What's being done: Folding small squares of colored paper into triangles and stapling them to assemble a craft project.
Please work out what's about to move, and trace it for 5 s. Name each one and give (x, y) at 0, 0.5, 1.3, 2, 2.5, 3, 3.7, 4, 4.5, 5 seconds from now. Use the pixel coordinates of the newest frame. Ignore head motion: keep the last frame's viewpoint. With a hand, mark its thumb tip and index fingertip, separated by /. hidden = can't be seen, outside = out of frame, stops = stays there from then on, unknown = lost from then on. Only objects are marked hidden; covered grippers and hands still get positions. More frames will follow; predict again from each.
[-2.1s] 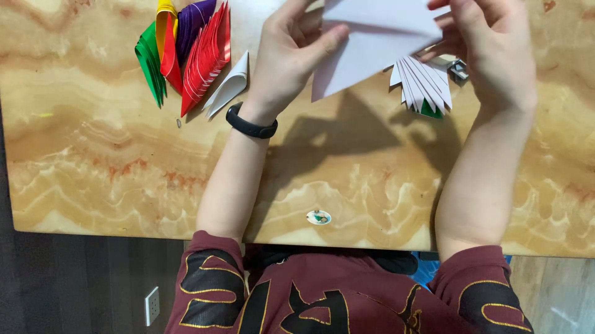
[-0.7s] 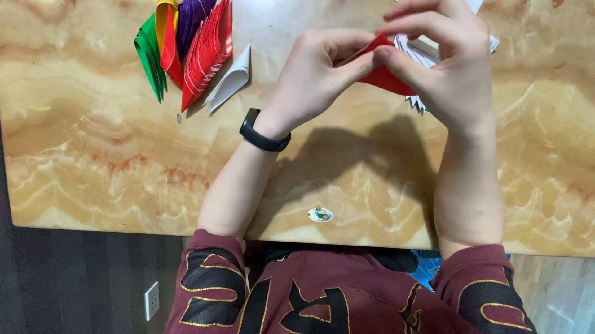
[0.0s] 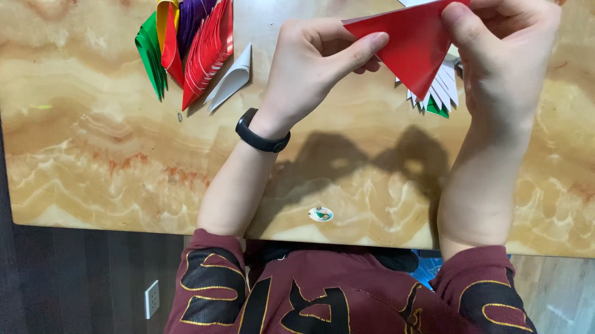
red paper with a white back: (414, 42) (413, 41) (394, 48) (369, 73) (347, 53) (331, 34) (373, 67) (340, 110) (337, 115) (346, 114)
left hand: (376, 43)/(377, 51) (373, 40)/(378, 56) (373, 43)/(367, 7) (392, 65)/(393, 48) (343, 21)/(336, 11) outside (370, 63)/(367, 59) (345, 128)/(349, 119) (350, 129)/(345, 125) (344, 116)/(341, 116)
right hand: (456, 15)/(453, 1) (452, 17)/(456, 6) (426, 34)/(434, 28) (390, 72)/(398, 64) (397, 79)/(399, 66) (443, 31)/(432, 16) (392, 74)/(395, 66) (359, 128)/(366, 127) (362, 127)/(367, 126) (369, 118)/(368, 117)

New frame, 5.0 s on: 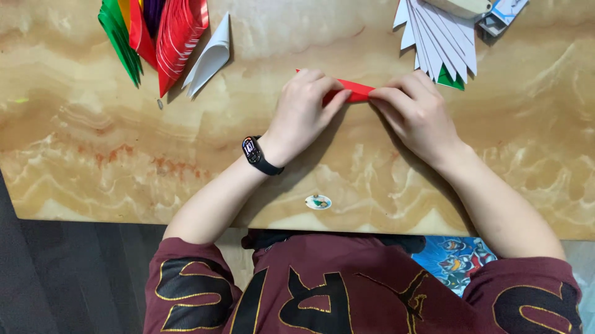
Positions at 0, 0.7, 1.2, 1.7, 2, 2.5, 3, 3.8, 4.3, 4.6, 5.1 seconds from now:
red paper with a white back: (346, 90) (347, 88) (349, 89) (350, 90) (350, 90) (336, 86) (335, 89) (335, 85) (340, 77) (352, 77) outside
left hand: (343, 93)/(340, 93) (342, 83)/(336, 85) (344, 83)/(340, 82) (343, 82)/(338, 84) (344, 83)/(338, 85) (353, 114)/(357, 94) (343, 115)/(358, 86) (350, 127)/(328, 85) (342, 119)/(320, 79) (340, 99)/(341, 52) outside
right hand: (372, 93)/(372, 93) (381, 100)/(369, 82) (371, 118)/(375, 92) (374, 119)/(376, 94) (375, 121)/(375, 95) (373, 119)/(375, 104) (369, 118)/(361, 90) (365, 124)/(352, 91) (401, 96)/(389, 80) (420, 86)/(408, 65) (426, 3)/outside

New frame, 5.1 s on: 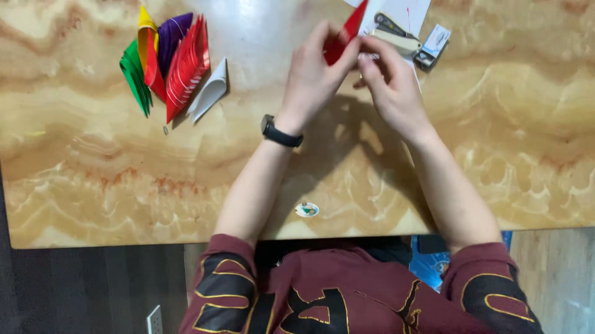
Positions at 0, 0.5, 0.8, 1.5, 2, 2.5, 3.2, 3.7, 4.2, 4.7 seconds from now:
red paper with a white back: (346, 35) (325, 10) (334, 17) (350, 13) (348, 51) (358, 33) (371, 18) (364, 39) (369, 7) (374, 6)
left hand: (357, 46)/(347, 48) (322, 21)/outside (319, 22)/outside outside (339, 34)/(348, 19) (344, 29)/(338, 1) (366, 42)/(366, 16) (356, 34)/outside (341, 22)/(338, 9) (356, 32)/(359, 9)
right hand: (363, 62)/(357, 40) (329, 75)/outside (366, 25)/(363, 8) (386, 18)/(379, 8) (370, 48)/(368, 31) (381, 18)/(383, 8) (385, 12)/outside (372, 20)/(371, 6) (366, 33)/(367, 21) (376, 22)/(385, 20)

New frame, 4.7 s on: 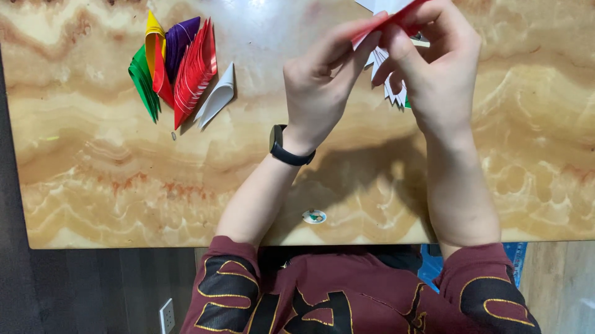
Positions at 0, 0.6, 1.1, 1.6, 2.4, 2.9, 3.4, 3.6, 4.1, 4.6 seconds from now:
red paper with a white back: (389, 19) (381, 22) (374, 24) (396, 26) (383, 26) (365, 31) (374, 22) (363, 23) (403, 45) (387, 25)
left hand: (370, 45)/(374, 22) (372, 52)/(357, 7) (367, 51)/(344, 5) (368, 51)/(373, 35) (368, 47)/(374, 34) (356, 48)/(361, 38) (360, 44)/(360, 22) (356, 40)/(360, 23) (379, 55)/(393, 25) (353, 43)/(359, 18)
right hand: (390, 35)/(399, 32) (411, 22)/(413, 11) (407, 26)/outside (401, 34)/(396, 33) (389, 36)/(384, 29) (384, 51)/(396, 31) (380, 43)/outside (381, 42)/outside (412, 33)/outside (389, 30)/(418, 18)

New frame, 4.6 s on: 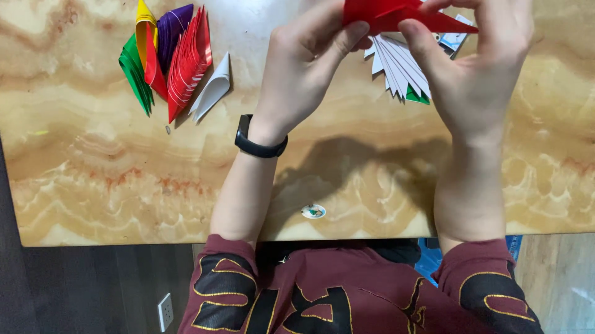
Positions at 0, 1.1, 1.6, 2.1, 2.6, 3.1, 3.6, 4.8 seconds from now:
red paper with a white back: (395, 14) (411, 46) (420, 56) (411, 47) (403, 37) (390, 44) (404, 70) (399, 81)
cream stapler: hidden (406, 16) (406, 16) (406, 16) (439, 32) (500, 26) (448, 85) (436, 88)
left hand: (358, 33)/(366, 7) (386, 56)/(395, 37) (385, 67)/(399, 50) (374, 55)/(383, 37) (364, 44)/(373, 25) (357, 52)/(363, 36) (377, 82)/(390, 69) (402, 107)/(399, 78)
right hand: (397, 20)/(429, 6) (428, 36)/(425, 27) (482, 19)/(439, 29) (482, 22)/(486, 16) (412, 55)/(418, 10) (499, 26)/outside (440, 113)/(429, 56) (416, 115)/(432, 73)

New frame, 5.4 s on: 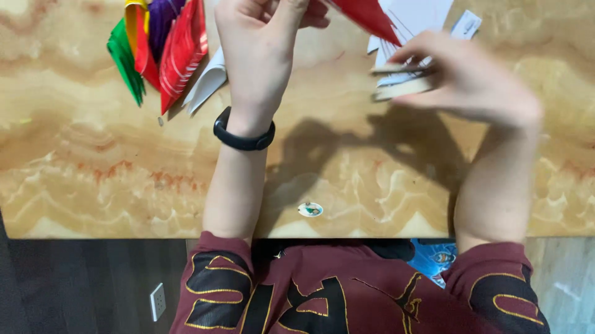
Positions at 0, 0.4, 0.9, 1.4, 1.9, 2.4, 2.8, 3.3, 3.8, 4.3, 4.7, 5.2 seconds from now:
red paper with a white back: (364, 15) outside (444, 14) (459, 21) (439, 22) (382, 30) (367, 23) (371, 15) (353, 39) (397, 7) (382, 10) (365, 5)
cream stapler: (405, 82) (361, 91) stops
left hand: outside (344, 5)/outside (394, 38)/outside (397, 46)/outside (405, 47)/(421, 16) (374, 9)/(391, 13) outside outside outside (386, 23)/(380, 9) (382, 38)/(377, 30) (381, 39)/(376, 27)
right hand: (400, 99)/(396, 57) (419, 65)/(407, 50) (438, 50)/(415, 18) (417, 47)/(422, 39) (402, 67)/(416, 50) (379, 65)/(394, 68) (381, 52)/(392, 24) (398, 28)/(399, 28) (388, 73)/(382, 59) (406, 34)/(400, 26) (408, 43)/(404, 35) (403, 42)/(404, 28)

